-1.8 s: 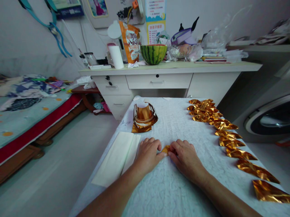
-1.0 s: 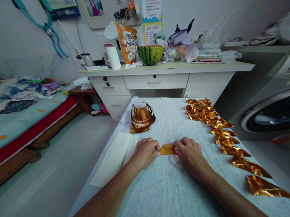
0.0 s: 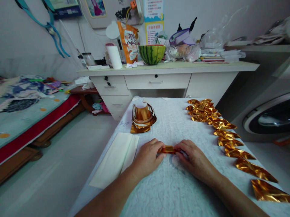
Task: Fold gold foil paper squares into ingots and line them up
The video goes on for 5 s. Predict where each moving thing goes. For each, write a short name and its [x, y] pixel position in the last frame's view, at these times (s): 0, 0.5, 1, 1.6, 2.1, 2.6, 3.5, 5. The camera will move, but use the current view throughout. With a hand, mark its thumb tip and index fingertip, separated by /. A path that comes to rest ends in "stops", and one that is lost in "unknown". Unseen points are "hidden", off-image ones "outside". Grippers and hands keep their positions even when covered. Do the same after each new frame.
left hand: [163, 155]/[166, 152] [163, 150]/[167, 151] [164, 150]/[168, 151] [161, 148]/[166, 147] [162, 147]/[163, 150] [162, 149]/[163, 150] [161, 150]/[164, 147] [160, 149]/[165, 143]

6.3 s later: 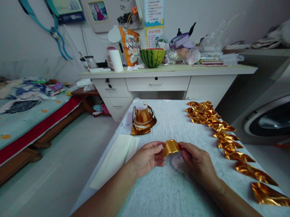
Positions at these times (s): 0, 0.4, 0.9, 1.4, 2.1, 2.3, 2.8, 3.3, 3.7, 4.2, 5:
folded gold foil ingot: [171, 147] [171, 147] [173, 151] [174, 155] [174, 157] [174, 160] [175, 161] [175, 161] [174, 156] [174, 151] [181, 147]
left hand: [164, 147]/[165, 145] [163, 149]/[162, 143] [167, 155]/[167, 147] [169, 157]/[165, 157] [168, 158]/[164, 156] [169, 161]/[165, 156] [170, 161]/[164, 158] [171, 159]/[165, 157] [167, 156]/[166, 154] [162, 156]/[170, 158] [160, 151]/[168, 142]
right hand: [183, 150]/[177, 146] [181, 150]/[177, 142] [182, 148]/[181, 152] [183, 153]/[182, 155] [182, 157]/[181, 158] [182, 159]/[182, 159] [182, 160]/[182, 160] [182, 158]/[183, 161] [182, 152]/[179, 149] [180, 146]/[182, 149] [192, 145]/[189, 146]

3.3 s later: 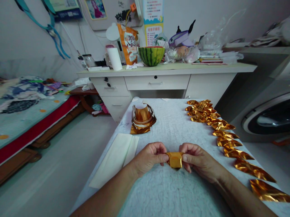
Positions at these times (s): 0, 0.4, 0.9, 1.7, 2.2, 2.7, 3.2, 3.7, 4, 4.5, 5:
folded gold foil ingot: [175, 160] [174, 154] [174, 150] [180, 145] [212, 125] [212, 124] [216, 124] [216, 124] hidden hidden hidden
left hand: [171, 158]/[165, 156] [167, 154]/[166, 153] [162, 155]/[170, 156] [160, 150]/[167, 141] [160, 151]/[167, 142] [160, 152]/[167, 145] [161, 153]/[168, 146] [162, 155]/[169, 147] [162, 155]/[169, 148] [164, 154]/[170, 152] [148, 133]/[150, 134]
right hand: [182, 157]/[183, 159] [182, 150]/[179, 148] [180, 145]/[181, 148] [192, 144]/[189, 144] [213, 133]/[207, 129] [211, 133]/[209, 130] [215, 128]/[218, 121] [212, 128]/[218, 121] [203, 131]/[208, 124] [182, 143]/[179, 137] [181, 144]/[178, 138]

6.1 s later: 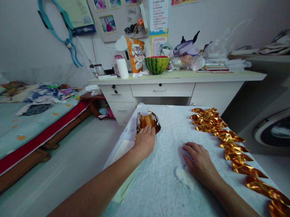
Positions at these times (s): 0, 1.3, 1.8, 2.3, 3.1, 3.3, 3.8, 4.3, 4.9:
thin stack of gold foil squares: hidden hidden hidden hidden [153, 122] [155, 125] [164, 133] [181, 129] [178, 132]
right hand: [186, 154]/[182, 148] [186, 154]/[182, 148] [186, 154]/[182, 148] [186, 154]/[182, 148] [163, 132]/[158, 124] [162, 133]/[157, 125] [165, 136]/[163, 134] [190, 129]/[188, 127] [183, 134]/[186, 129]

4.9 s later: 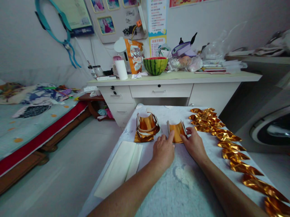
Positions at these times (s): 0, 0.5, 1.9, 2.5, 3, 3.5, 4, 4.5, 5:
thin stack of gold foil squares: [177, 132] [175, 130] [174, 129] [174, 130] [175, 130] [175, 132] [175, 133] [171, 130] [170, 128]
white-backed gold foil square: hidden hidden hidden hidden hidden [180, 128] [179, 129] [184, 126] [189, 126]
left hand: [172, 145]/[173, 132] [168, 143]/[169, 134] [167, 140]/[167, 132] [165, 140]/[168, 136] [167, 141]/[168, 133] [167, 140]/[168, 132] [166, 141]/[171, 131] [165, 140]/[168, 136] [164, 141]/[164, 129]
right hand: [182, 134]/[185, 129] [184, 133]/[187, 125] [178, 137]/[178, 131] [184, 133]/[185, 131] [187, 132]/[185, 127] [188, 131]/[186, 132] [191, 129]/[188, 129] [197, 128]/[198, 129] [198, 128]/[200, 130]

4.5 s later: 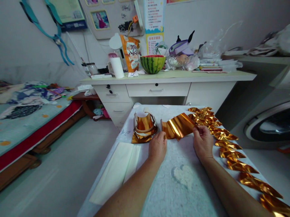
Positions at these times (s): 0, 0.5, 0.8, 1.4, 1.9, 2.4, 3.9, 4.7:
white-backed gold foil square: [182, 125] [187, 126] [185, 129] [183, 136] [174, 144] [177, 161] [175, 168] [174, 168]
left hand: [163, 140]/[166, 135] [162, 141]/[162, 129] [168, 140]/[167, 130] [171, 144]/[166, 129] [167, 141]/[168, 134] [172, 146]/[176, 146] [167, 163]/[169, 159] [164, 161]/[166, 163]
right hand: [195, 128]/[195, 129] [196, 128]/[198, 129] [196, 129]/[198, 129] [190, 135]/[188, 132] [184, 145]/[182, 145] [194, 172]/[186, 172] [183, 164]/[182, 167] [185, 168]/[182, 170]

